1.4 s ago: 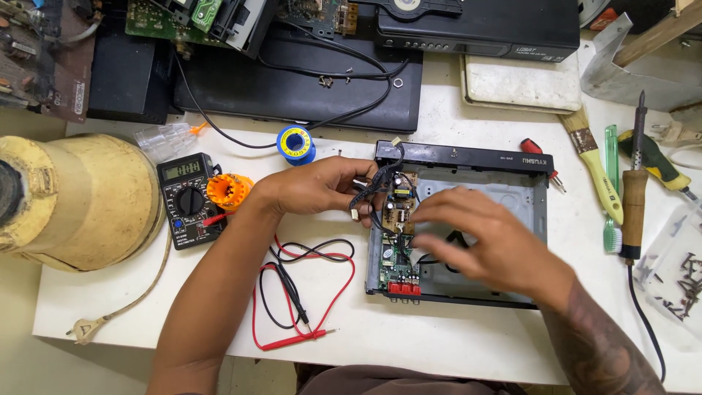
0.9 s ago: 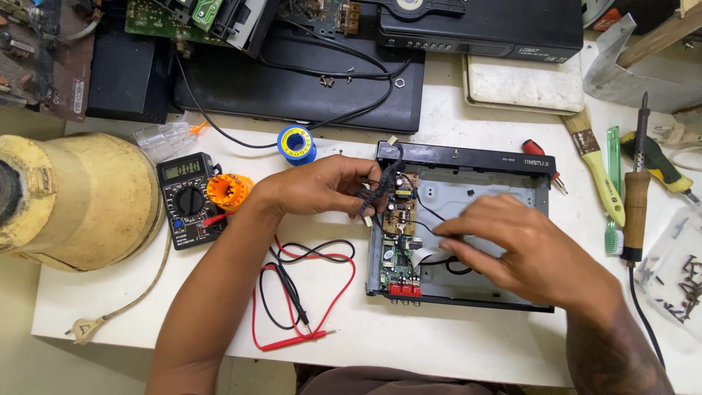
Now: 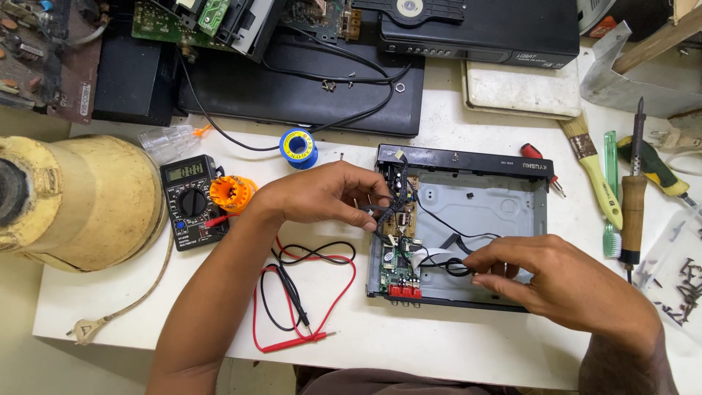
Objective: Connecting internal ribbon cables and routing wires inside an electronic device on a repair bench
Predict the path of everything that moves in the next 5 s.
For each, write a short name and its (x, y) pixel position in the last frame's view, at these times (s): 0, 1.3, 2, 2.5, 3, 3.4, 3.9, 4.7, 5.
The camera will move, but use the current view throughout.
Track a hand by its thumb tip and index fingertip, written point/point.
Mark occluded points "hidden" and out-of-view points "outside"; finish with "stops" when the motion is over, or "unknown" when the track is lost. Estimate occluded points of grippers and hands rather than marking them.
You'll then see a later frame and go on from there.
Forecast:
bundle of black cables with white connectors: (393, 200) (394, 202) (395, 202) (400, 201) (409, 201) (418, 204) stops
left hand: (373, 230)/(383, 212) (375, 229)/(387, 209) (373, 230)/(389, 203) (375, 226)/(393, 203) (383, 234)/(399, 212) (391, 233)/(417, 207) (393, 239)/(394, 221) (397, 249)/(404, 246) (402, 255)/(401, 245)
right hand: (477, 286)/(467, 268) (464, 293)/(440, 283) (465, 295)/(447, 284) (512, 227)/(507, 219) (489, 221)/(480, 217) (452, 249)/(451, 223) (442, 240)/(451, 237) (424, 259)/(410, 221) (425, 248)/(419, 216)

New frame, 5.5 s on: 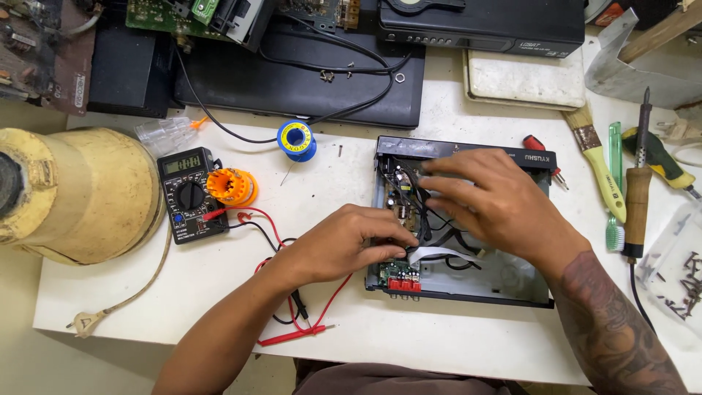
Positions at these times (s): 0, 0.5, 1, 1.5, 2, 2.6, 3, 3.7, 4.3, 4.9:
bundle of black cables with white connectors: (422, 206) (426, 204) (428, 205) (423, 205) (418, 203) (418, 199) (415, 195) (414, 207) (413, 197) (411, 194)
left hand: (405, 252)/(416, 246) (398, 256)/(405, 243) (395, 257)/(402, 246) (396, 264)/(405, 254) (397, 263)/(405, 252) (395, 268)/(406, 263) (393, 274)/(399, 267) (384, 258)/(381, 241) (372, 238)/(368, 228) (383, 242)/(385, 224)
right hand: (430, 205)/(421, 180) (472, 184)/(458, 172) (480, 177)/(468, 171) (470, 203)/(452, 164) (404, 220)/(398, 191) (442, 214)/(403, 223) (420, 202)/(401, 200) (420, 243)/(386, 227) (415, 237)/(404, 226) (406, 245)/(392, 226)

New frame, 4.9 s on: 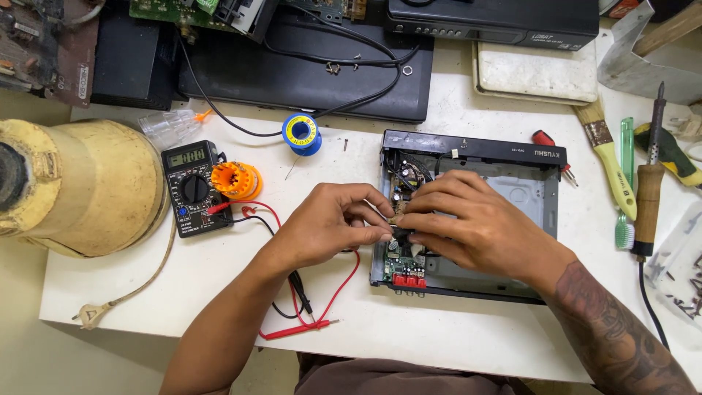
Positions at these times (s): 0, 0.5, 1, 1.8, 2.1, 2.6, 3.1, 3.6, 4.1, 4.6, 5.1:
open DVD player chassis: (468, 217) (468, 217) (468, 217) (468, 217) (468, 217) (468, 217) (467, 217) (492, 208) (497, 190) stops
bundle of black cables with white connectors: (418, 189) (416, 187) (414, 184) (404, 186) (402, 187) (402, 187) (417, 193) (432, 197) stops
red two-pronged tester: (548, 145) (548, 145) (548, 145) (548, 145) (548, 145) (548, 145) (548, 145) (552, 123) (581, 137) stops
left hand: (389, 237)/(391, 219) (393, 246)/(394, 224) (379, 239)/(389, 223) (376, 233)/(385, 216) (376, 231)/(385, 215) (375, 234)/(386, 216) (369, 261)/(388, 235) (403, 262)/(405, 258) (421, 254)/(422, 252) (423, 261)/(424, 249) (423, 263)/(426, 249)
right hand: (413, 241)/(398, 221) (412, 238)/(398, 224) (399, 261)/(397, 251) (395, 255)/(384, 260) (385, 269)/(382, 267) (383, 271)/(384, 270) (420, 252)/(414, 256) (443, 272)/(430, 266) (458, 263)/(445, 258) (458, 267)/(439, 266) (459, 268)/(440, 266)

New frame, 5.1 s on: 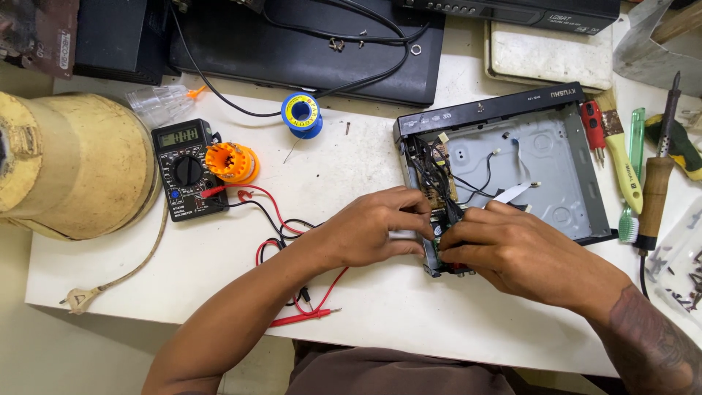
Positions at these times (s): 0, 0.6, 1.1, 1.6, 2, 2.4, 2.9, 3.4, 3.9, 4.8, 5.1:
bundle of black cables with white connectors: (439, 184) (439, 186) (451, 181) (454, 174) (454, 173) (457, 175) (457, 169) (457, 169) (456, 170) (461, 170) (462, 171)
left hand: (425, 253)/(429, 239) (422, 253)/(431, 238) (421, 254)/(427, 241) (429, 221)/(435, 211) (468, 246)/(454, 208) (438, 219)/(437, 204) (429, 208)/(438, 176) (433, 202)/(445, 186) (431, 211)/(446, 207) (428, 204)/(438, 191) (436, 210)/(437, 191)
right hand: (463, 259)/(443, 257) (451, 259)/(440, 249) (455, 253)/(449, 244) (481, 209)/(475, 193) (480, 207)/(478, 180) (480, 222)/(482, 160) (471, 219)/(477, 208) (446, 207)/(448, 199) (471, 212)/(462, 205) (483, 198)/(487, 199) (481, 206)/(478, 179)

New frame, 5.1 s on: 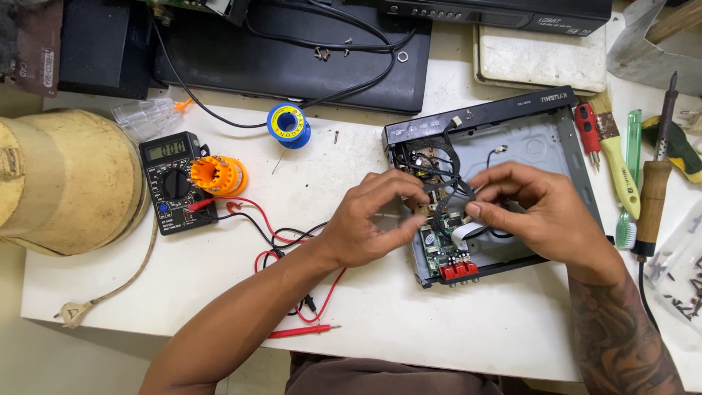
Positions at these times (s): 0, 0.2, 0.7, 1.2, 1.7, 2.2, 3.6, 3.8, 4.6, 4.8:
white flat ribbon cable with blue tip: (468, 230) (468, 230) (468, 230) (468, 230) (468, 230) (472, 250) (481, 225) (483, 232) (482, 272) (483, 275)
left hand: (424, 221)/(424, 202) (436, 241)/(436, 208) (430, 219)/(430, 201) (430, 218)/(426, 201) (429, 216)/(426, 203) (427, 216)/(425, 203) (428, 216)/(423, 203) (428, 216)/(424, 203) (429, 216)/(424, 203) (430, 222)/(428, 194)
right hand: (472, 214)/(469, 187) (467, 212)/(456, 201) (453, 224)/(452, 211) (461, 230)/(450, 217) (473, 205)/(471, 188) (479, 253)/(467, 230) (497, 268)/(491, 209) (504, 236)/(495, 217) (455, 283)/(454, 249) (443, 242)/(444, 210)

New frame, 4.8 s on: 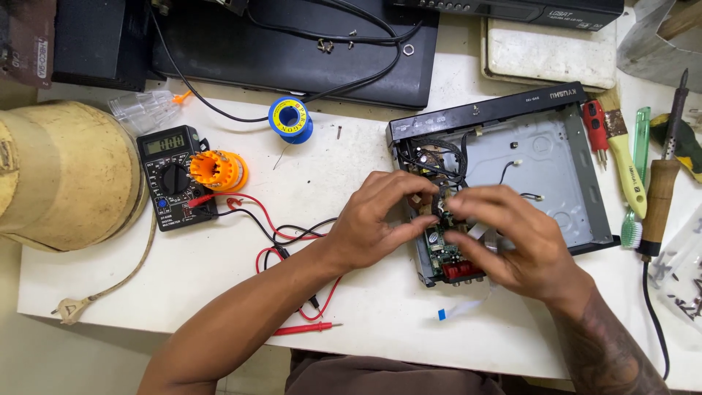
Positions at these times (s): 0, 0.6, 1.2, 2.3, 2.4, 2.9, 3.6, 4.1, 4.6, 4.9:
white flat ribbon cable with blue tip: (488, 287) (488, 287) (488, 287) (488, 287) (488, 287) (485, 273) (468, 270) (457, 267) (464, 259) (464, 259)
left hand: (435, 221)/(433, 192) (418, 218)/(436, 180) (431, 217)/(435, 182) (429, 216)/(436, 183) (430, 216)/(435, 184) (431, 217)/(437, 187) (427, 231)/(444, 221) (426, 224)/(443, 219) stops
right hand: (447, 241)/(451, 209) (458, 218)/(451, 191) (490, 187)/(486, 159) (443, 212)/(462, 200) (456, 213)/(459, 201) (471, 219)/(474, 180) (469, 221)/(469, 203) (459, 230)/(448, 214) (477, 215)/(470, 203) (466, 221)/(462, 212)

